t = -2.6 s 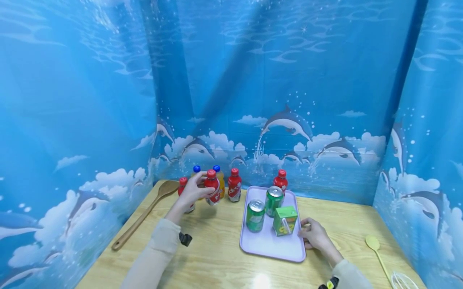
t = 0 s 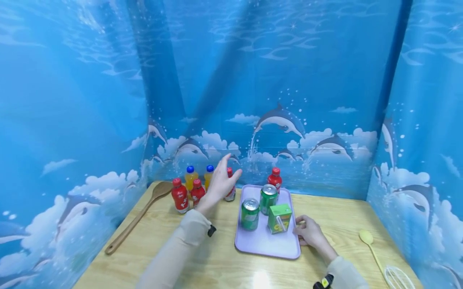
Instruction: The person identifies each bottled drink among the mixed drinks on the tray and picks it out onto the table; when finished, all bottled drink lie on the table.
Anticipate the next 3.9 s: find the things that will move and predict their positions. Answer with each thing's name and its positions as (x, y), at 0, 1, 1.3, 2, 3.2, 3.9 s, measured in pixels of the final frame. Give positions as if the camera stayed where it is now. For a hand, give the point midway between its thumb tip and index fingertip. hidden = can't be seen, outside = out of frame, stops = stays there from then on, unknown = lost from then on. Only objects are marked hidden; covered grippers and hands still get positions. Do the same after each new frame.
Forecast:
red drink bottle: (275, 180) (275, 180) (275, 180) (276, 180) (279, 170) (279, 162)
left hand: (236, 161) (270, 171) (269, 174) (276, 179) (281, 166) (281, 154)

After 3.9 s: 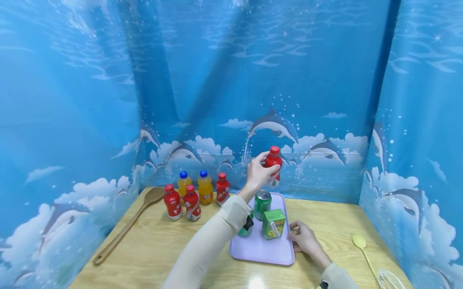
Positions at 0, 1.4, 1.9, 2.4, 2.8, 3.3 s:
red drink bottle: (273, 166) (228, 178) (214, 187) (212, 196) (211, 202) (212, 205)
left hand: (275, 158) (230, 171) (215, 180) (212, 189) (212, 194) (212, 198)

